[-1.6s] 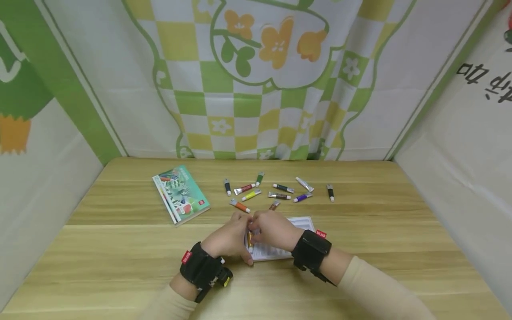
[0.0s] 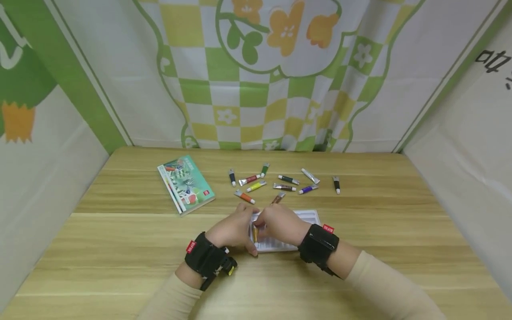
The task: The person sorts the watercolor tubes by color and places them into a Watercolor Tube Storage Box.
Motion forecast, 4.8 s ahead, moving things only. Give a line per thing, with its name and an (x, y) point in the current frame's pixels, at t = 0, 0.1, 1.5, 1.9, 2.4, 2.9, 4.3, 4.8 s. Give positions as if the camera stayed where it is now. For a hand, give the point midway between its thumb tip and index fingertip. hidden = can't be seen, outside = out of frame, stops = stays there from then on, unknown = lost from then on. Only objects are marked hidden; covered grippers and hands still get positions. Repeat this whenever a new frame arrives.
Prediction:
orange paint tube: (245, 196) (245, 196) (245, 196) (241, 197) (261, 192) (266, 232) (262, 235) (260, 239)
right hand: (250, 230) (250, 231) (255, 201) (234, 197) (251, 192) (259, 220) (255, 236) (255, 237)

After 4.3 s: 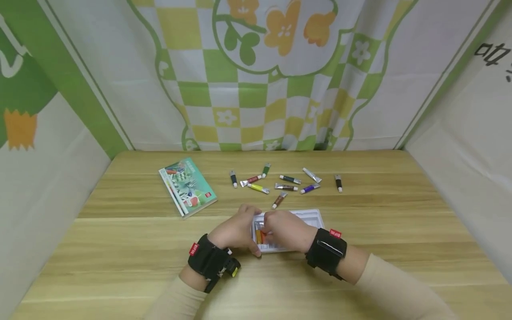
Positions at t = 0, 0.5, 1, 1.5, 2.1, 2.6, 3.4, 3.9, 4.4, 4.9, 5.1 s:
white slotted storage tray: (288, 231) (289, 232) (289, 233) (289, 233) (289, 233) (287, 233) (288, 231) (277, 225) (284, 225) (280, 224) (279, 224)
reddish-brown paint tube: (279, 200) (279, 200) (279, 200) (278, 205) (280, 207) (270, 233) (269, 235) (261, 227) stops
left hand: (254, 231) (254, 231) (254, 233) (254, 231) (254, 231) (254, 231) (254, 231) (250, 228) (262, 223) (258, 223) (257, 223)
right hand: (257, 237) (258, 237) (267, 197) (267, 200) (272, 198) (260, 224) (259, 236) (252, 228) (278, 190) stops

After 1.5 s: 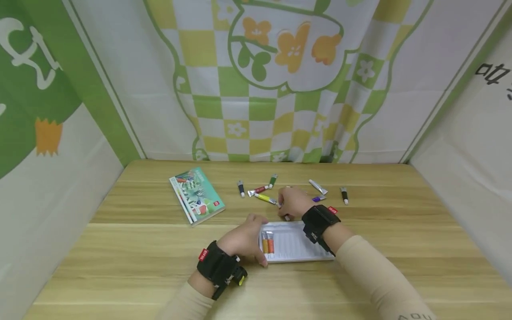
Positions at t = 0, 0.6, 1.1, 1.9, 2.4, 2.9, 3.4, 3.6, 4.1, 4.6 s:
white slotted storage tray: (296, 242) (296, 242) (294, 241) (295, 240) (284, 234) (291, 234) (287, 232) stops
reddish-brown paint tube: (286, 213) (288, 215) (277, 241) (276, 243) (268, 235) stops
dark brown paint tube: (293, 197) (293, 197) (293, 197) (293, 197) (293, 197) (293, 197) (291, 195) (294, 191) (278, 226) (274, 232)
left hand: (261, 239) (262, 239) (262, 239) (261, 239) (257, 236) (269, 231) (266, 231) stops
right hand: (274, 209) (279, 206) (267, 232) (266, 244) (259, 236) (284, 199) (283, 199) (283, 195) (269, 214) (266, 226)

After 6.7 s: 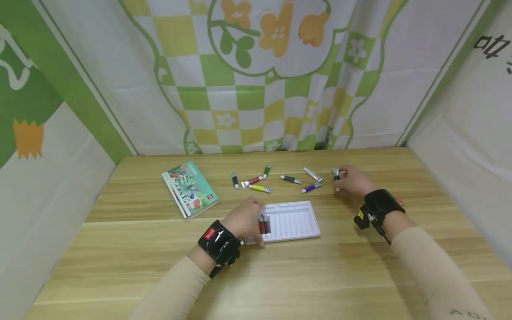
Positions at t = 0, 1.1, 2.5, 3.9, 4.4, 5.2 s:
black paint tube: (337, 180) (272, 222) stops
dark blue paint tube: (235, 180) (235, 180) (235, 180) (274, 193) (278, 223) (277, 226)
right hand: (323, 178) (260, 219) (266, 219) (260, 186) (268, 215) (273, 226)

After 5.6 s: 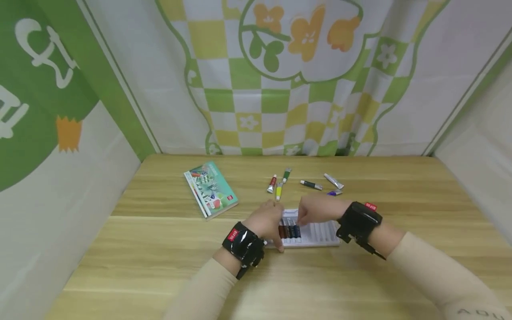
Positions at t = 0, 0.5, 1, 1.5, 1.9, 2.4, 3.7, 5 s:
green paint tube: (286, 175) (285, 177) (291, 175) (307, 223) (303, 227) stops
dark green paint tube: (311, 185) (311, 185) (311, 185) (311, 185) (311, 185) (311, 185) (308, 198) (308, 229)
right hand: (292, 221) (279, 173) (278, 170) (294, 211) (292, 222) (296, 229) (294, 193) (300, 225)

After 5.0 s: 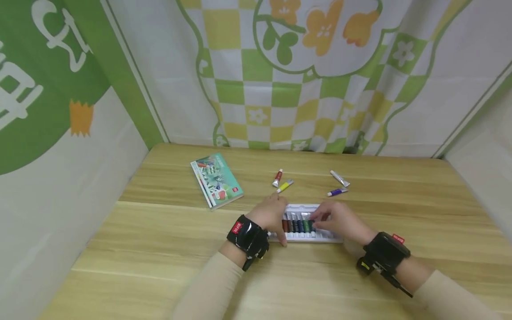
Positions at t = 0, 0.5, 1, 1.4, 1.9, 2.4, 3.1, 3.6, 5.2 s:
red paint tube: (278, 178) (278, 178) (278, 178) (278, 178) (278, 178) (275, 179) (320, 209) (320, 224) (319, 226)
right hand: (304, 221) (303, 224) (305, 223) (305, 213) (280, 187) (269, 183) (305, 199) (308, 213) (311, 190)

